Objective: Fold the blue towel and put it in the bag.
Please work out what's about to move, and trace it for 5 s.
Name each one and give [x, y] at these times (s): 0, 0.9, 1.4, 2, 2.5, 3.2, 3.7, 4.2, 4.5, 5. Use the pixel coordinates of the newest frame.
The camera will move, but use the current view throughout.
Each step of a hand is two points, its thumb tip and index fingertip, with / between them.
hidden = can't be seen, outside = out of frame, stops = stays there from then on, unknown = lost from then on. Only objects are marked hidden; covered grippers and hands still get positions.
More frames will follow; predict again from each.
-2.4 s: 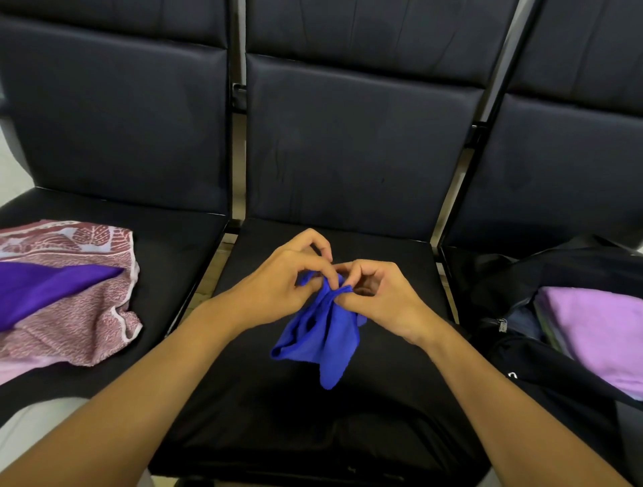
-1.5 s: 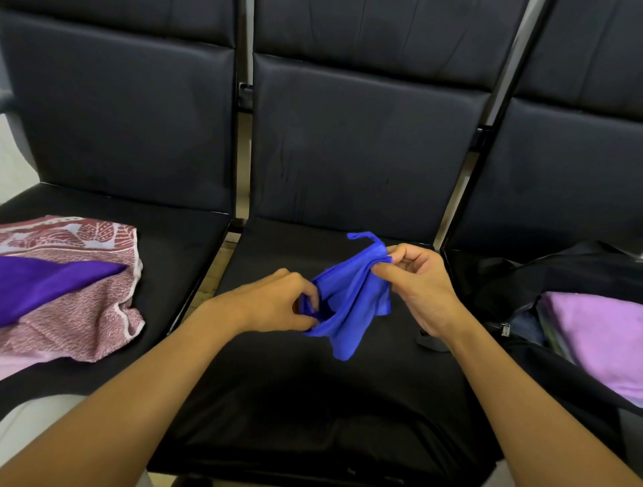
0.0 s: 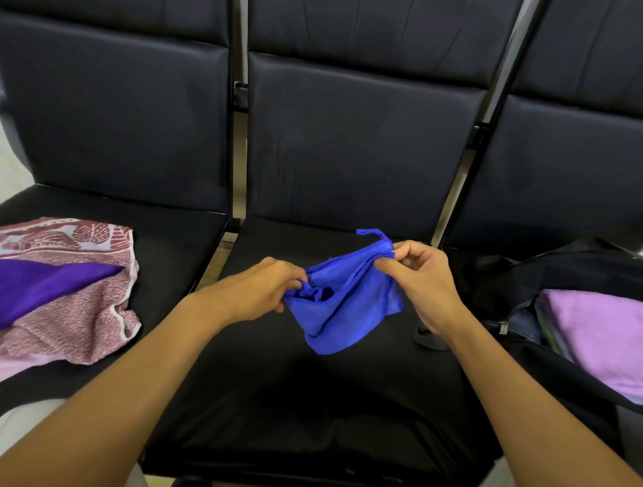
blue towel: [345, 298] [342, 294] [332, 299] [324, 335] [300, 283] [301, 279] [296, 274] [299, 275] stops
left hand: [292, 291]/[302, 303] [293, 281]/[287, 283] [301, 277]/[296, 277] [339, 285]/[339, 278] [286, 231]/[286, 224] [278, 238]/[280, 229] [277, 231]/[278, 223] [281, 235]/[283, 227] [280, 235]/[281, 228] [278, 235]/[278, 228]
right hand: [376, 261]/[384, 263] [380, 258]/[384, 261] [362, 269]/[367, 268] [337, 285]/[336, 284] [345, 296]/[351, 298] [352, 295]/[350, 288] [355, 273]/[350, 278] [353, 288]/[350, 268] [358, 279]/[357, 277] [364, 268]/[368, 260]

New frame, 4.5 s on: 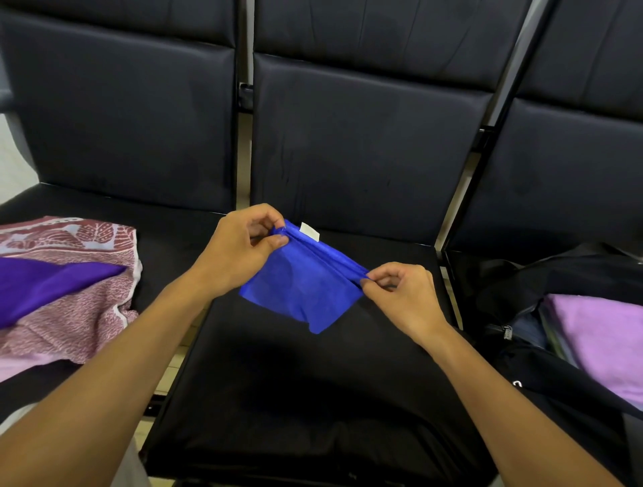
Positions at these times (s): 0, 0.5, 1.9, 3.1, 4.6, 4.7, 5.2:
blue towel: [303, 278] [308, 276] [339, 329] [305, 279] [328, 277] [337, 273] [433, 289]
left hand: [284, 237]/[286, 231] [282, 237]/[283, 230] [350, 286]/[347, 290] [277, 211]/[282, 224] [296, 224]/[296, 224] [300, 225]/[303, 225] [409, 247]/[425, 243]
right hand: [362, 282]/[361, 281] [369, 271]/[372, 263] [343, 274]/[352, 269] [364, 265]/[363, 285] [379, 253]/[362, 263] [389, 247]/[376, 264] [504, 278]/[501, 271]

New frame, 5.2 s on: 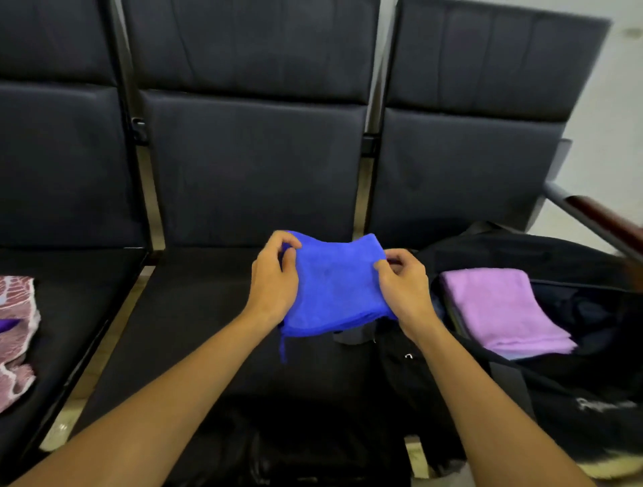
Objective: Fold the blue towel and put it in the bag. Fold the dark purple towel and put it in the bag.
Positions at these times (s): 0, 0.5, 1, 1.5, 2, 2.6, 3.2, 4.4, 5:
blue towel: [336, 284] [486, 290] [503, 304] [485, 309] [485, 301] stops
dark purple towel: [7, 324] [7, 324] [7, 324] [7, 324] [7, 324] [7, 324] [7, 324] outside [99, 319]
left hand: [289, 248]/[300, 242] [449, 282]/[446, 244] [482, 308]/[467, 266] [483, 298]/[471, 274] [438, 274]/[433, 286] [133, 244]/[121, 265] outside outside [144, 239]/[133, 241]
right hand: [380, 263]/[377, 257] [537, 290]/[515, 279] [537, 305]/[535, 296] [485, 293]/[496, 271] [469, 275]/[476, 275] [156, 228]/[169, 250] outside outside [148, 270]/[155, 262]

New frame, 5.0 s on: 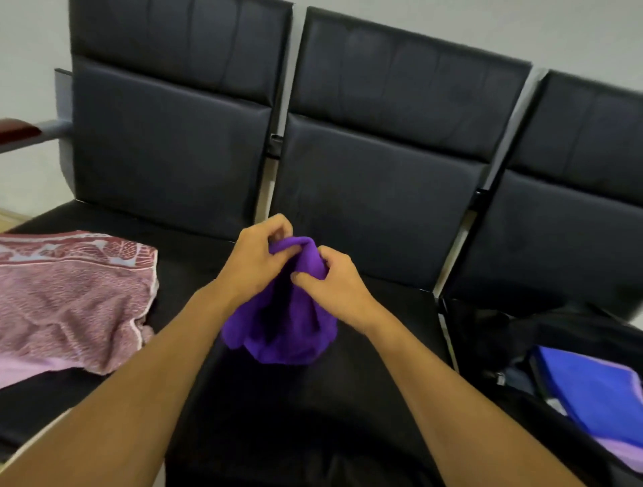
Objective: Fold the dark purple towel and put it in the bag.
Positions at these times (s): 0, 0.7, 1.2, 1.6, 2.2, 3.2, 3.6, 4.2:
dark purple towel: [284, 316] [319, 336] [342, 318] [336, 332] [329, 354] [351, 281] [334, 308] [315, 368]
left hand: [296, 248]/[290, 248] [313, 288]/[309, 292] [283, 270]/[304, 263] [271, 277]/[288, 295] [274, 316]/[281, 327] [277, 257]/[281, 250] [280, 331]/[281, 309] [234, 420]/[244, 407]
right hand: [293, 276]/[298, 271] [373, 307]/[367, 297] [409, 297]/[397, 284] [404, 310]/[394, 307] [378, 363]/[381, 356] [421, 291]/[419, 287] [388, 345]/[394, 341] [394, 440]/[410, 426]

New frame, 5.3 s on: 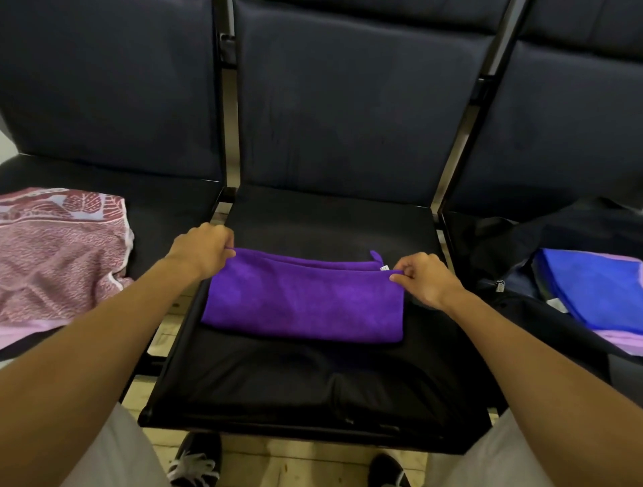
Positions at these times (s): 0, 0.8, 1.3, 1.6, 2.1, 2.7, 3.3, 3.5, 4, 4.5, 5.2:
dark purple towel: [306, 298] [303, 293] [306, 295] [311, 272] [314, 237] [303, 266] [337, 271] [342, 279] [326, 284] [311, 270] [300, 245]
left hand: [234, 248]/[232, 248] [237, 255]/[239, 253] [236, 263]/[240, 259] [239, 236]/[236, 232] [206, 189]/[207, 181] [217, 200]/[222, 199] [314, 233]/[320, 227] [331, 260]/[339, 230] [330, 238]/[335, 229] [316, 216]/[315, 207] [276, 196]/[276, 167]
right hand: [392, 275]/[391, 276] [379, 280]/[378, 278] [376, 268]/[377, 265] [390, 247]/[391, 246] [429, 205]/[426, 203] [397, 211]/[389, 218] [344, 231]/[343, 218] [342, 233]/[342, 217] [338, 238]/[330, 219] [334, 240]/[335, 242] [352, 234]/[355, 223]

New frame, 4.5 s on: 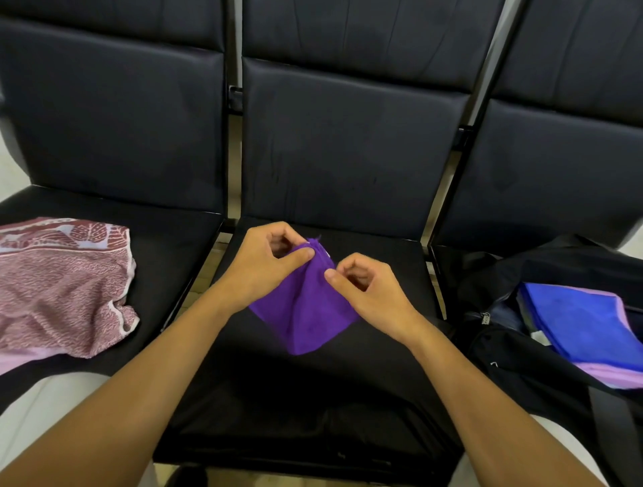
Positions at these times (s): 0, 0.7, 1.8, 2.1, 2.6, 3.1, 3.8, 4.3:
dark purple towel: [306, 301] [297, 277] [326, 310] [318, 313] [294, 277] [309, 273] [329, 280] [381, 276]
left hand: [312, 251]/[311, 244] [275, 232]/[276, 206] [327, 284]/[328, 283] [330, 266]/[330, 274] [274, 211]/[281, 220] [276, 207]/[286, 213] [285, 215]/[294, 221] [354, 245]/[341, 228]
right hand: [328, 273]/[329, 275] [345, 268]/[348, 258] [335, 270]/[340, 250] [335, 264]/[339, 259] [347, 264]/[353, 276] [369, 236]/[355, 239] [388, 231]/[370, 247] [417, 255]/[412, 255]

